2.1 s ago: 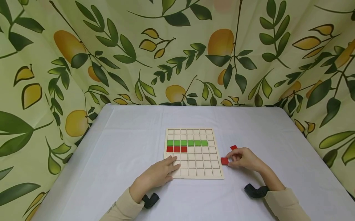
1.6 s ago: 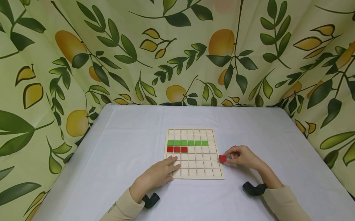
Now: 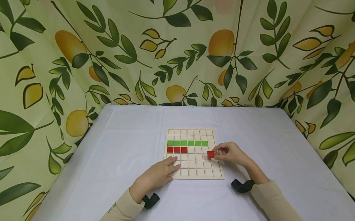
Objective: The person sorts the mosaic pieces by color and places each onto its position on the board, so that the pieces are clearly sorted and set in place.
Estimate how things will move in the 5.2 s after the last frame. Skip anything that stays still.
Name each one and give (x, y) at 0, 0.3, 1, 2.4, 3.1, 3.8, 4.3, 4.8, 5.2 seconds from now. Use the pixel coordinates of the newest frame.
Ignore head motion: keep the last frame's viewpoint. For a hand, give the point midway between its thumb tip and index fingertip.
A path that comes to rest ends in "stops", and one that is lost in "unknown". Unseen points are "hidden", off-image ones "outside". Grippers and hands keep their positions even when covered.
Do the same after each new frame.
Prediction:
red square mosaic tile: (211, 154) (209, 154) (203, 152) (194, 151) (192, 150) stops
right hand: (217, 157) (214, 157) (208, 155) (198, 153) (196, 152) stops

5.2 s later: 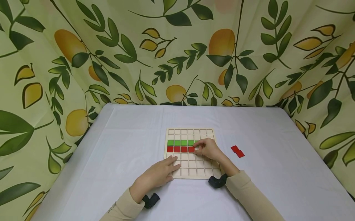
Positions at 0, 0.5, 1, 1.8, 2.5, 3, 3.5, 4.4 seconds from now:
right hand: (196, 151) (199, 153) (204, 154) (213, 157) (220, 157) (223, 156) (226, 155) (236, 153)

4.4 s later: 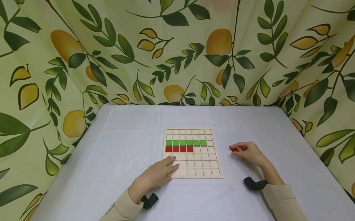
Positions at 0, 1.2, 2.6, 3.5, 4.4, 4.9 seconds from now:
red square mosaic tile: (236, 151) (236, 151) (237, 154) (234, 153) (229, 150) (226, 148)
right hand: (234, 152) (243, 154) (243, 156) (239, 155) (234, 152) (231, 150)

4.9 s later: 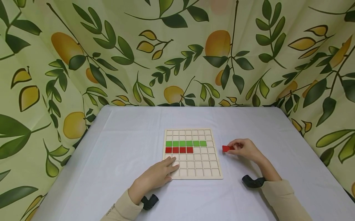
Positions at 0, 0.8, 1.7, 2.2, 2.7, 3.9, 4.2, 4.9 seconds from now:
red square mosaic tile: (226, 149) (220, 148) (215, 148) (212, 147) (208, 148) (200, 149) stops
right hand: (231, 151) (226, 151) (220, 150) (216, 150) (213, 150) (205, 152) (203, 151) (202, 151)

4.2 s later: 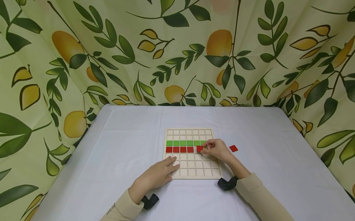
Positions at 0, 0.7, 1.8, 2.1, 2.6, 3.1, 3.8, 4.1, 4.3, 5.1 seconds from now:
right hand: (204, 151) (202, 151) (201, 151) (201, 151) (201, 151) (203, 151) (208, 152) (212, 151) (215, 151) (225, 148)

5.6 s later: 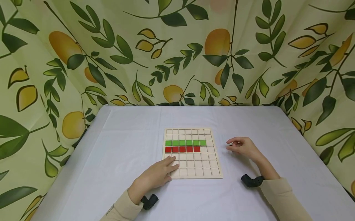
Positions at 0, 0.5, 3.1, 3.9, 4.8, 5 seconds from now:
red square mosaic tile: (233, 147) (233, 147) (230, 147) (227, 147) (223, 147) (221, 147)

